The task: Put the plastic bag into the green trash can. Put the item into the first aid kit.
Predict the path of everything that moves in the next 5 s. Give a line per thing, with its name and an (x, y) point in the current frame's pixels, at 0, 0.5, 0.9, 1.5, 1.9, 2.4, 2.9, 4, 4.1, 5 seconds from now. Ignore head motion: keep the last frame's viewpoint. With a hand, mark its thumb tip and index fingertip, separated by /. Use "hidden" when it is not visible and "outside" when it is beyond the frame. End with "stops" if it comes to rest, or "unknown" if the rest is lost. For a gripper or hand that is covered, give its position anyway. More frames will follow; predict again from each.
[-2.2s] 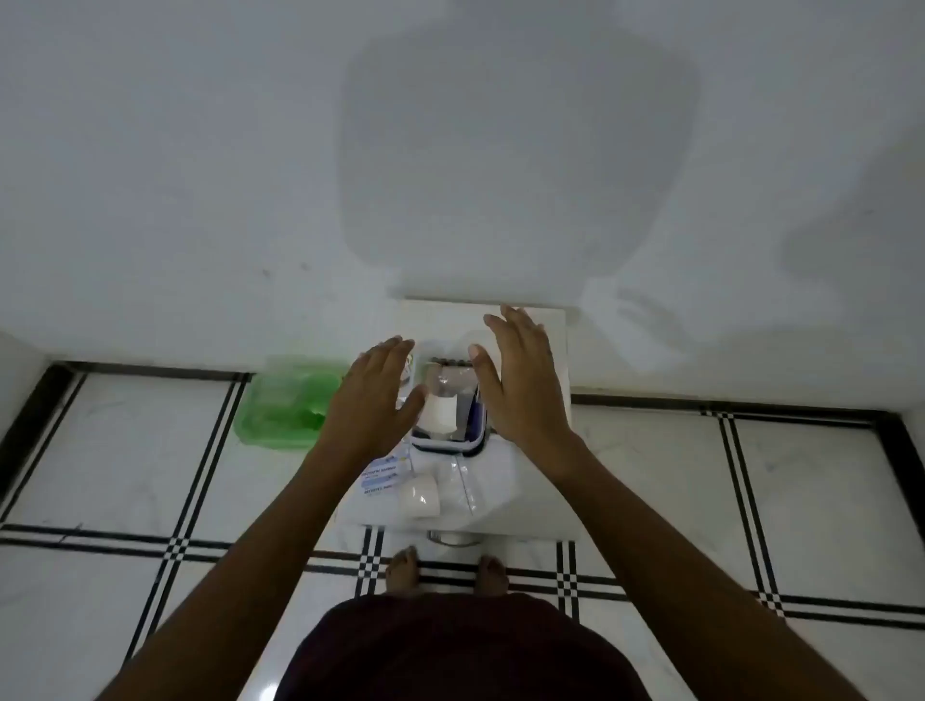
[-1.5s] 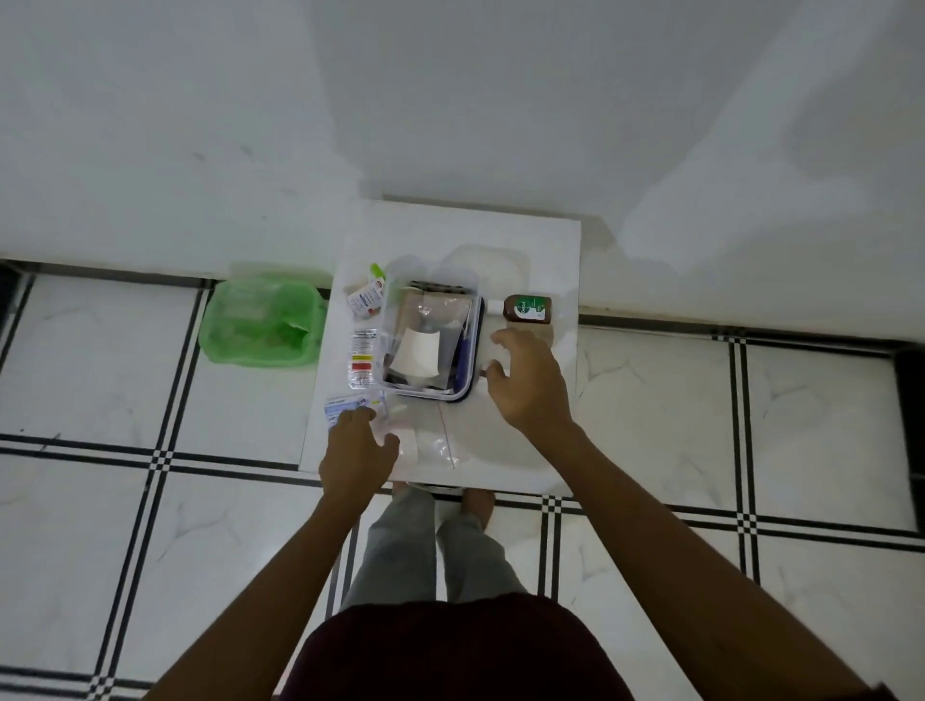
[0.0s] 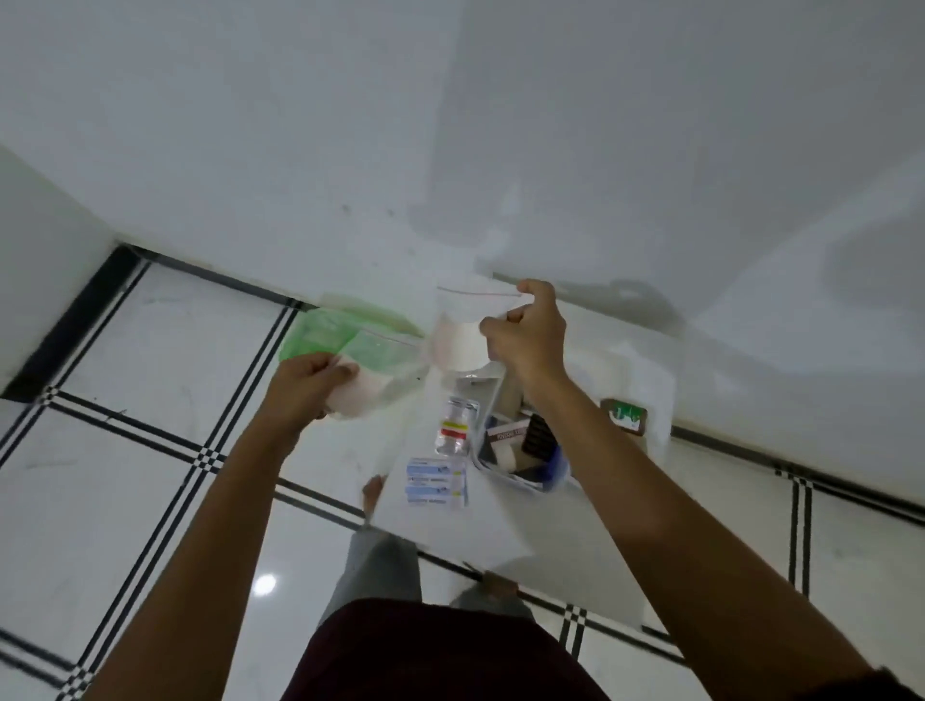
clear zip bag with pale pad: (374, 374) (276, 321) (304, 339) (321, 328) hidden hidden hidden hidden hidden hidden
clear zip bag with pale pad: (468, 330) (326, 318) (338, 346) (339, 337) hidden hidden hidden hidden hidden hidden
blue and white adhesive bandage strips: (435, 481) (435, 481) (435, 481) (435, 481) (435, 481) (435, 481) (435, 481) (453, 435) (493, 425) (514, 466)
white box with dark red stripe: hidden hidden hidden hidden (602, 485) (602, 485) (602, 485) (607, 469) (596, 448) (559, 414)
left hand: (353, 367)/(354, 376) (267, 331)/(263, 334) (304, 347)/(294, 346) (317, 328)/(317, 323) (346, 323)/(346, 314) (478, 475)/(481, 460) (441, 532)/(451, 477) (459, 442)/(440, 448) (491, 428)/(482, 432) (516, 441)/(513, 444)
right hand: (491, 326)/(517, 287) (339, 312)/(352, 292) (350, 346)/(353, 339) (342, 337)/(345, 336) (379, 319)/(383, 315) (559, 457)/(551, 448) (588, 500)/(593, 469) (593, 462)/(618, 458) (584, 441)/(606, 436) (540, 436)/(552, 439)

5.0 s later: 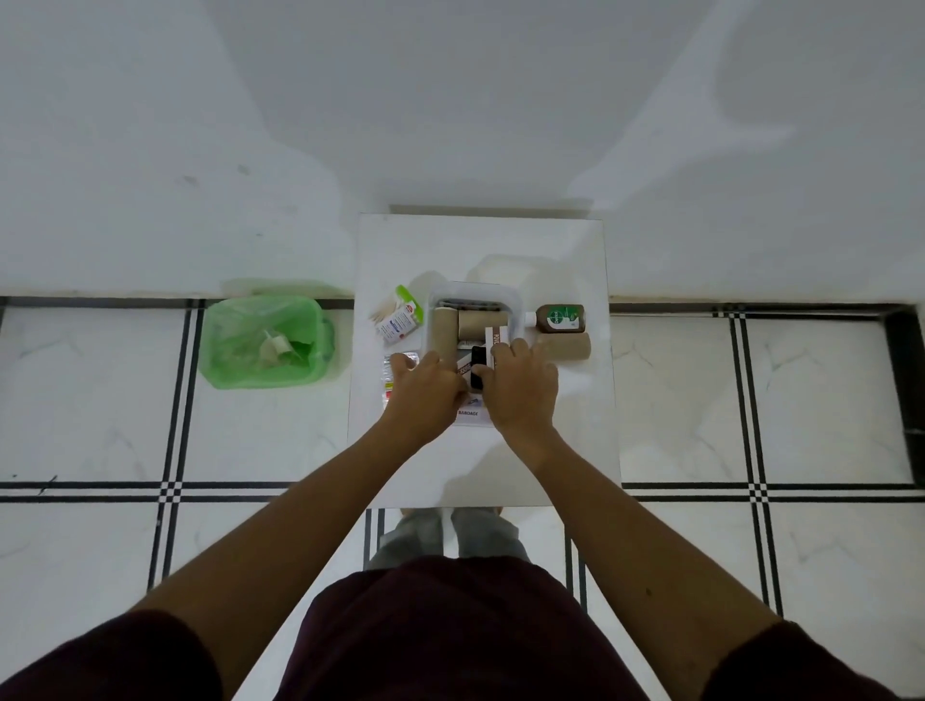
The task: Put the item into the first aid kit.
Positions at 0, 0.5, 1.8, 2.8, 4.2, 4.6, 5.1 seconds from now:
white box with dark red stripe: (496, 347) (500, 375) stops
white pack with lime green top: (396, 317) (396, 317) (481, 342) (458, 377) stops
brown bottle with green label: (559, 318) (559, 318) (530, 251) (462, 321) (476, 318) stops
tan bandage roll: (564, 347) (564, 347) (564, 347) (564, 347) (535, 306) (459, 323) (458, 330)
silver blister pack with red and yellow stripes: (396, 373) (396, 373) (396, 373) (396, 373) (365, 363) (410, 365) (472, 359)
left hand: (463, 385)/(461, 388) (388, 364)/(387, 348) (455, 376)/(471, 330) (408, 366)/(406, 344) (351, 359)/(346, 353) (394, 356)/(389, 357) (456, 332)/(450, 337)
right hand: (485, 371)/(498, 370) (558, 333)/(552, 323) (512, 262)/(510, 239) (453, 339)/(448, 316) (525, 330)/(529, 287) (466, 332)/(460, 315) (478, 340)/(478, 334)

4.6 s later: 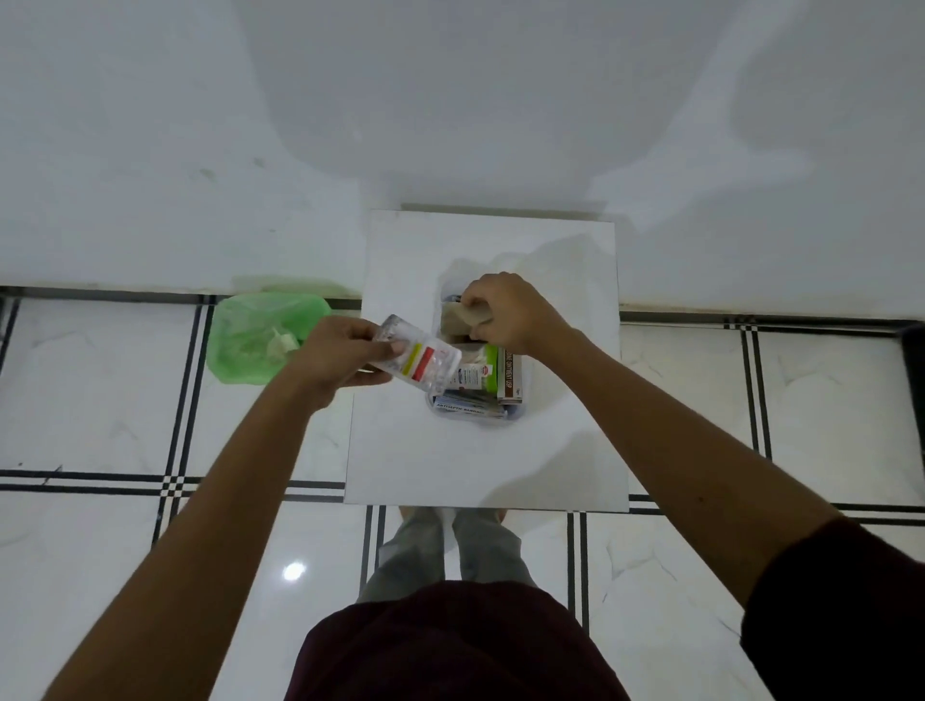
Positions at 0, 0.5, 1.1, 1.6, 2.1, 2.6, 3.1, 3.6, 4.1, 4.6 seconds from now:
silver blister pack with red and yellow stripes: (416, 356) (479, 351) (526, 334) (519, 328) (509, 321) (509, 322) (491, 342) (485, 356) stops
clear plastic first aid box: (480, 351) (480, 351) (480, 351) (480, 351) (480, 351) (480, 351) (480, 351) (480, 351) (463, 350) (435, 355)
black lid with first aid label: hidden hidden hidden hidden hidden hidden hidden hidden (520, 331) (504, 353)
left hand: (401, 347)/(395, 349) (464, 325)/(457, 330) (438, 343)/(434, 341) (438, 345)/(433, 342) (438, 345)/(432, 344) (438, 344)/(434, 342) (438, 344)/(433, 344) (438, 343)/(432, 354) (413, 360)/(403, 364) (385, 372)/(379, 375)
right hand: (474, 327)/(468, 310) (486, 333)/(485, 328) (537, 335)/(542, 341) (517, 313)/(517, 316) (512, 313)/(516, 316) (520, 310)/(536, 326) (521, 332)/(530, 339) (509, 343)/(535, 341) (528, 367)/(538, 386) (517, 371)/(527, 386)

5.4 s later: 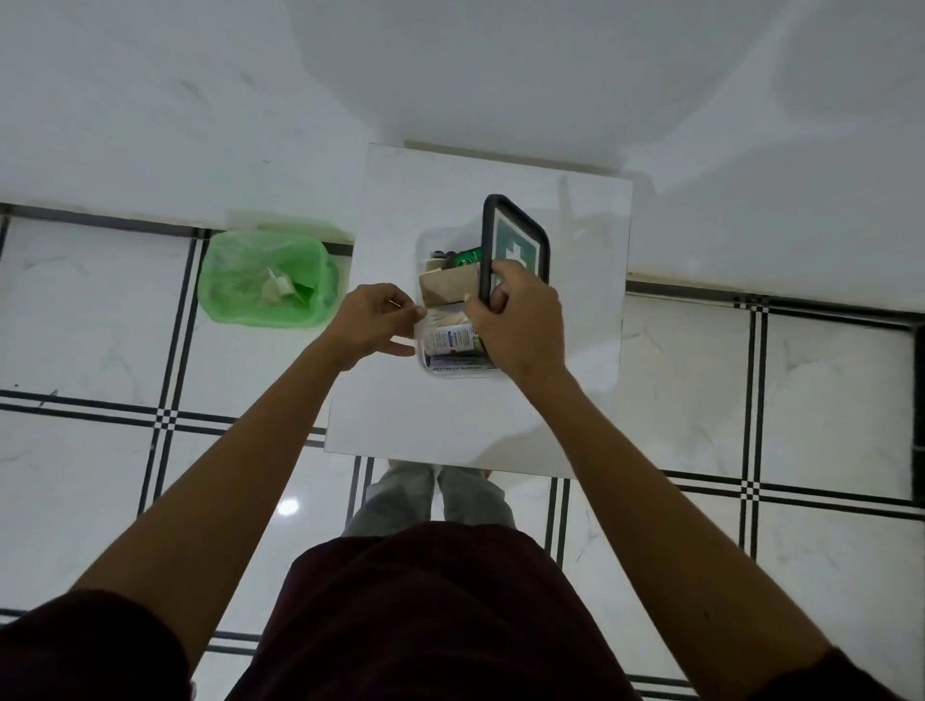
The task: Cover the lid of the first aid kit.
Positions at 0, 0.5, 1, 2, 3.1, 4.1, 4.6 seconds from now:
black lid with first aid label: (515, 260) (469, 291) (465, 300) (469, 297) (467, 291) (468, 300) (467, 302)
left hand: (422, 311)/(413, 318) (426, 282)/(416, 286) (413, 295)/(409, 311) (425, 297)/(421, 316) (464, 302)/(443, 261) (434, 198)/(417, 238) (442, 205)/(425, 243)
right hand: (474, 289)/(483, 279) (424, 317)/(420, 299) (513, 325)/(522, 334) (513, 332)/(518, 317) (475, 283)/(511, 247) (506, 210)/(508, 235) (493, 217)/(493, 238)

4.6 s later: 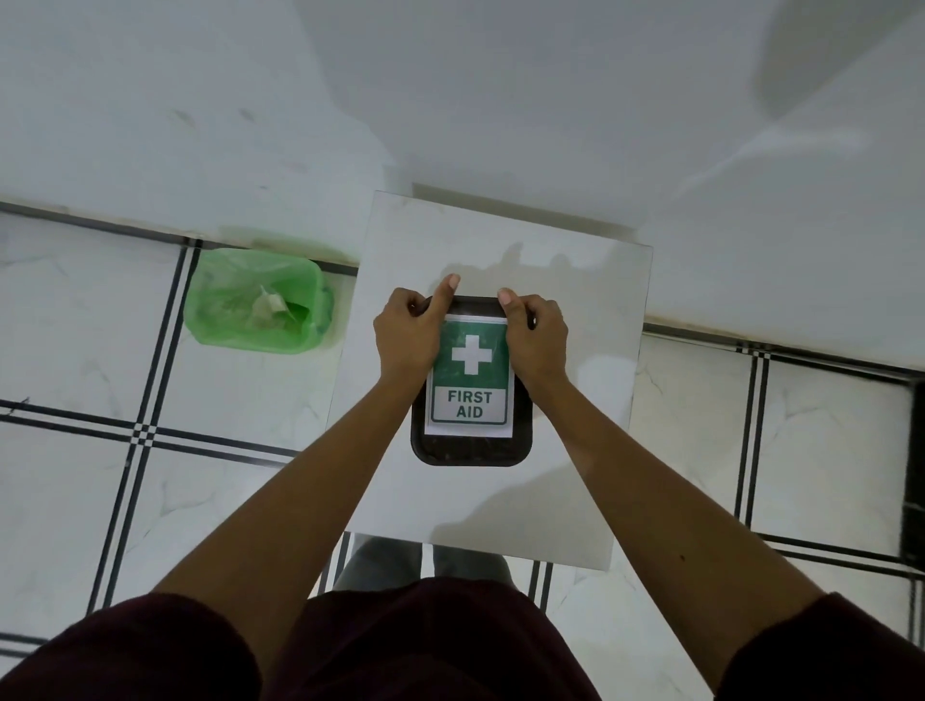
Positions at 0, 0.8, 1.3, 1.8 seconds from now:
left hand: (452, 279)/(431, 315) (443, 289)/(421, 297) (453, 374)/(426, 325) (456, 374)/(426, 323)
right hand: (506, 291)/(505, 311) (516, 289)/(522, 313) (499, 365)/(527, 323) (500, 366)/(527, 323)

